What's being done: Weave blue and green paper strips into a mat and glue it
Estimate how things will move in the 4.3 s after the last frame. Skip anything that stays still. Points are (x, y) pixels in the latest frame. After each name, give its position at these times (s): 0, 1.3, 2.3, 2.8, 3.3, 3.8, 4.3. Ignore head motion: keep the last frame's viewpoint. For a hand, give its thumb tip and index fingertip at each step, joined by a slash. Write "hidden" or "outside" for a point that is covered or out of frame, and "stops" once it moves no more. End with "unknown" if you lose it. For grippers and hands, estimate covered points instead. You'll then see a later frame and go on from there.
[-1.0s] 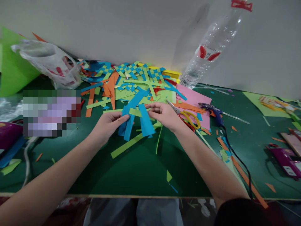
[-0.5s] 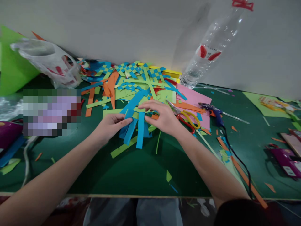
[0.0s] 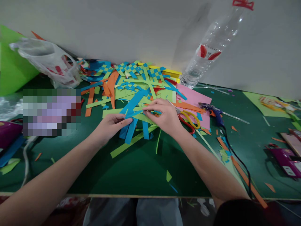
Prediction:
left hand: (134, 120)/(132, 123) (132, 118)/(131, 120) (133, 119)/(131, 122) (136, 123)/(131, 128) (134, 121)/(132, 124) (132, 116)/(131, 117) (131, 116)/(130, 119)
right hand: (144, 111)/(142, 112) (138, 121)/(140, 112) (145, 117)/(149, 118) (143, 116)/(147, 121) (139, 122)/(142, 119) (139, 120)/(137, 108) (141, 116)/(141, 114)

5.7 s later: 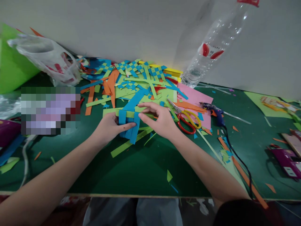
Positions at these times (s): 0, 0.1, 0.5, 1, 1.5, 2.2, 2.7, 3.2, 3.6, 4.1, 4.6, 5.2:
left hand: (136, 125)/(133, 121) (136, 126)/(132, 121) (137, 127)/(132, 126) (135, 119)/(133, 119) (134, 119)/(132, 117) (132, 118)/(131, 116) (131, 118)/(131, 116) (132, 117)/(129, 102) (130, 117)/(132, 112) (130, 117)/(132, 112) (131, 118)/(132, 112) (136, 122)/(133, 110)
right hand: (140, 115)/(137, 107) (140, 116)/(135, 105) (139, 118)/(131, 113) (139, 117)/(134, 110) (140, 114)/(140, 115) (143, 113)/(141, 112) (145, 110)/(144, 111) (143, 113)/(143, 115) (142, 113)/(143, 116) (143, 115)/(140, 112) stops

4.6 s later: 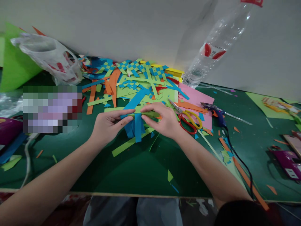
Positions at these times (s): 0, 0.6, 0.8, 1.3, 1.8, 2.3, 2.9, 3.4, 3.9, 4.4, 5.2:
blue and green paper weave: (134, 122) (134, 121) (130, 118) (125, 113) (125, 114) (138, 138) (144, 146) (148, 155) stops
long green paper strip: (134, 141) (134, 141) (134, 141) (134, 141) (134, 141) (134, 141) (134, 141) (145, 131) (138, 121) stops
blue paper strip: hidden hidden hidden (162, 112) (166, 116) (179, 131) stops
left hand: (133, 117)/(133, 112) (137, 121)/(134, 110) (131, 115)/(128, 105) (124, 107)/(119, 99) (125, 107)/(120, 101) (145, 133)/(142, 127) (144, 132)/(144, 132) (142, 140)/(145, 135) (134, 123)/(137, 119) (146, 147)/(148, 137) (146, 146)/(148, 140)
right hand: (143, 116)/(140, 113) (143, 114)/(141, 111) (155, 102)/(152, 95) (165, 131)/(164, 136) (171, 117)/(172, 108) (149, 129)/(150, 120) (151, 133)/(147, 131) (152, 144)/(150, 137) (151, 145)/(150, 136) (156, 150)/(159, 140) (161, 142)/(157, 141)

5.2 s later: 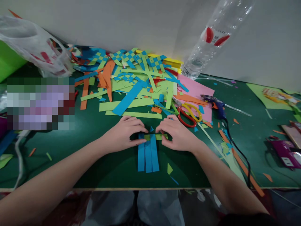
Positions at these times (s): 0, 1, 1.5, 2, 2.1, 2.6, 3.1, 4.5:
blue and green paper weave: (148, 150) (148, 153) (146, 148) (143, 132) (141, 131) (141, 132) stops
left hand: (145, 140)/(147, 134) (142, 142)/(140, 138) (143, 138)/(144, 132) (138, 123)/(139, 119) (138, 121)/(138, 117) (137, 124)/(139, 119) (138, 123)/(138, 119) (142, 130)/(142, 120)
right hand: (160, 136)/(156, 135) (152, 147)/(150, 138) (150, 144)/(152, 134) (146, 125)/(150, 120) (145, 123)/(148, 119) (153, 124)/(153, 120) (150, 129)/(145, 124) (150, 131)/(147, 126)

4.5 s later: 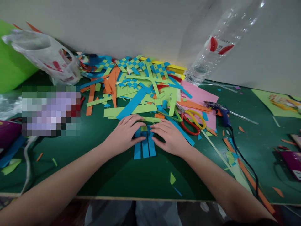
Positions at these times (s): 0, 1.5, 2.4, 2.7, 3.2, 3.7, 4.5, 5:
left hand: (144, 137)/(145, 127) (139, 132)/(140, 129) (138, 132)/(138, 130) (138, 134)/(138, 127) (139, 134)/(140, 127) (141, 136)/(142, 128) (141, 151)/(144, 129) (142, 154)/(144, 130)
right hand: (153, 138)/(150, 133) (152, 141)/(147, 131) (151, 142)/(147, 133) (151, 142)/(147, 133) (150, 142)/(147, 133) (149, 144)/(147, 134) (146, 154)/(145, 135) (145, 157)/(145, 135)

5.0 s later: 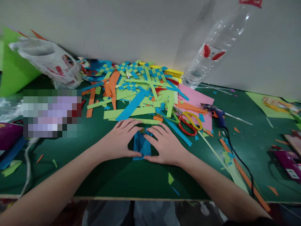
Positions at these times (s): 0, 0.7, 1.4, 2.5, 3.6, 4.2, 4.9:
folded green paper strip: (170, 104) (170, 104) (156, 114) (137, 133) (124, 115) (117, 114) (126, 124)
left hand: (141, 154)/(142, 131) (135, 127)/(136, 120) (135, 127)/(137, 125) (134, 133)/(140, 133) (127, 117)/(124, 117) (125, 118)/(123, 120) (132, 125)/(128, 130)
right hand: (143, 157)/(143, 136) (160, 129)/(160, 127) (163, 128)/(157, 123) (149, 151)/(137, 140) (165, 123)/(168, 128) (147, 135)/(143, 129) (149, 133)/(142, 130)

